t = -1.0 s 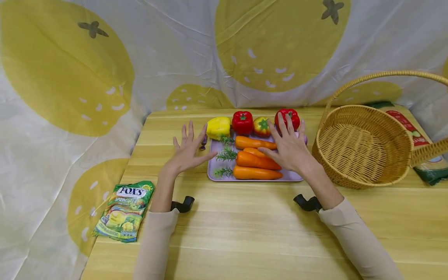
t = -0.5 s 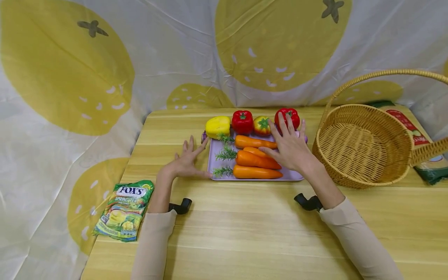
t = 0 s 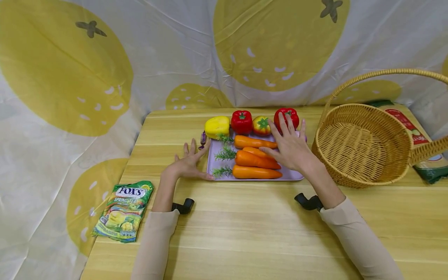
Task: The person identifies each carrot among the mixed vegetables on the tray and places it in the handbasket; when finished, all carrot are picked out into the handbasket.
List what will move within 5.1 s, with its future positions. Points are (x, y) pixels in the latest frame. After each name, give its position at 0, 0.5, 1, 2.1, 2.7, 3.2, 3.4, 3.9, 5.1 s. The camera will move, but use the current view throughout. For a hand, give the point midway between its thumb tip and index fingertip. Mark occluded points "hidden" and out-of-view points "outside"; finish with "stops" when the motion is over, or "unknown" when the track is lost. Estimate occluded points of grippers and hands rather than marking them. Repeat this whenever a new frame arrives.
orange carrot with green top: (259, 153) (259, 153) (259, 153) (258, 154) (258, 154) (266, 149) (287, 141) (354, 130) (360, 133)

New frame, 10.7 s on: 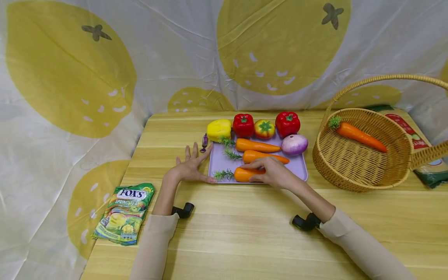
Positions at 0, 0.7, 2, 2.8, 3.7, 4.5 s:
orange carrot with green top: (257, 175) (266, 170) (363, 132) (360, 142) (355, 148) (355, 147)
right hand: (240, 175) (250, 169) (353, 126) (343, 135) stops

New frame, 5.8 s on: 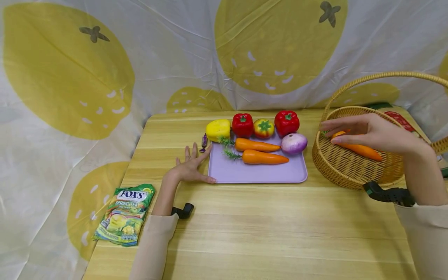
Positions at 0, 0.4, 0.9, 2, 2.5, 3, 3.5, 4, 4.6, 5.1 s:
orange carrot with green top: (265, 158) (265, 158) (265, 158) (263, 159) (262, 161) (262, 164) (283, 151) (332, 134) (363, 139) (359, 149)
right hand: (324, 135) (283, 146) (257, 154) (249, 157) (247, 161) (247, 163) (271, 149) (320, 130) (345, 134) (339, 143)

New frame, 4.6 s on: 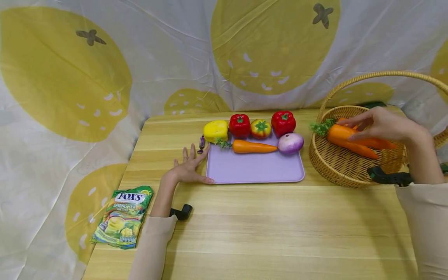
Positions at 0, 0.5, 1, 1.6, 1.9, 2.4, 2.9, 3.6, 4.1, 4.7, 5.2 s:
orange carrot with green top: (357, 138) (354, 147) (347, 151) stops
right hand: (341, 133) (335, 142) (334, 144) (334, 144) (335, 144) (334, 144) (336, 139) (314, 134) (268, 146) (241, 152) (238, 149)

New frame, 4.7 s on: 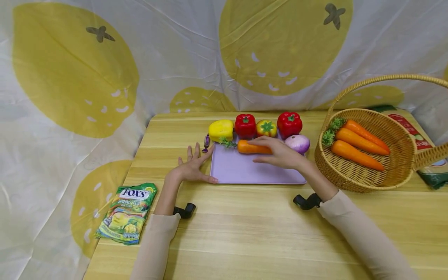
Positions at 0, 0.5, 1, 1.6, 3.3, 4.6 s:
orange carrot with green top: (258, 148) (257, 148) (257, 147) (256, 150) (355, 150) (363, 157)
right hand: (246, 152) (243, 149) (242, 147) (240, 149) (341, 143) (339, 151)

